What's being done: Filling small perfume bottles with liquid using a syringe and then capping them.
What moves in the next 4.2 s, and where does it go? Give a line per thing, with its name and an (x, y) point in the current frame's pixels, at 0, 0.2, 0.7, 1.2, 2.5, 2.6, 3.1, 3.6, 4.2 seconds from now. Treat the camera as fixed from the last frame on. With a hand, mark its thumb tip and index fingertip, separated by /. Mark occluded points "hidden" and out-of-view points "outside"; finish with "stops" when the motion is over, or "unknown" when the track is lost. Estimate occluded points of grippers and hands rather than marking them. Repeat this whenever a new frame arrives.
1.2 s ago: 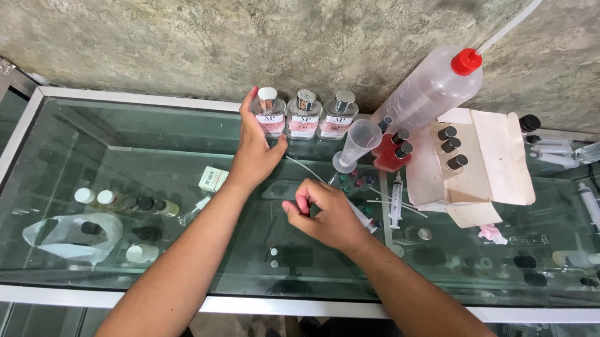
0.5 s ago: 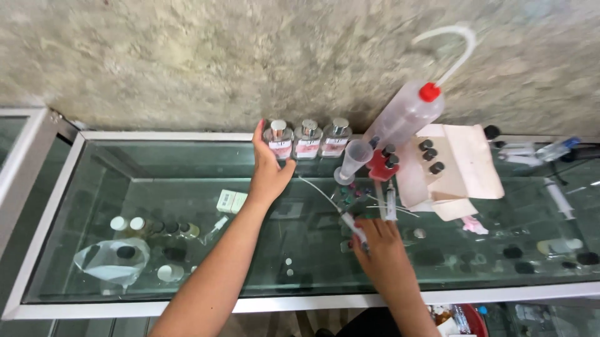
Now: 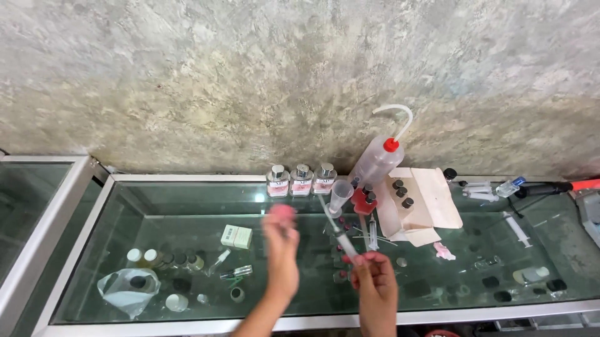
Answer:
clear plastic syringe with long thin tube: (347, 246) (329, 252) (338, 246) (340, 239) (513, 263) (529, 249) (466, 167) (349, 173) (354, 176)
clear conical measuring cup: (339, 198) (339, 198) (339, 198) (339, 198) (339, 198) (341, 197) (329, 209) (330, 209) (329, 214)
left hand: (292, 229)/(286, 213) (326, 240)/(344, 241) (332, 226)/(343, 246) (336, 231)/(351, 251) (331, 221)/(332, 220) (340, 216)/(329, 200) (330, 225)/(324, 217) (330, 221)/(331, 212) (332, 229)/(318, 225)
right hand: (358, 259)/(361, 259) (337, 266)/(341, 263) (339, 281)/(342, 274) (343, 285)/(344, 279) (544, 268)/(526, 258) (571, 255)/(537, 238) (485, 172)/(457, 164) (359, 165)/(350, 166) (358, 172)/(349, 169)

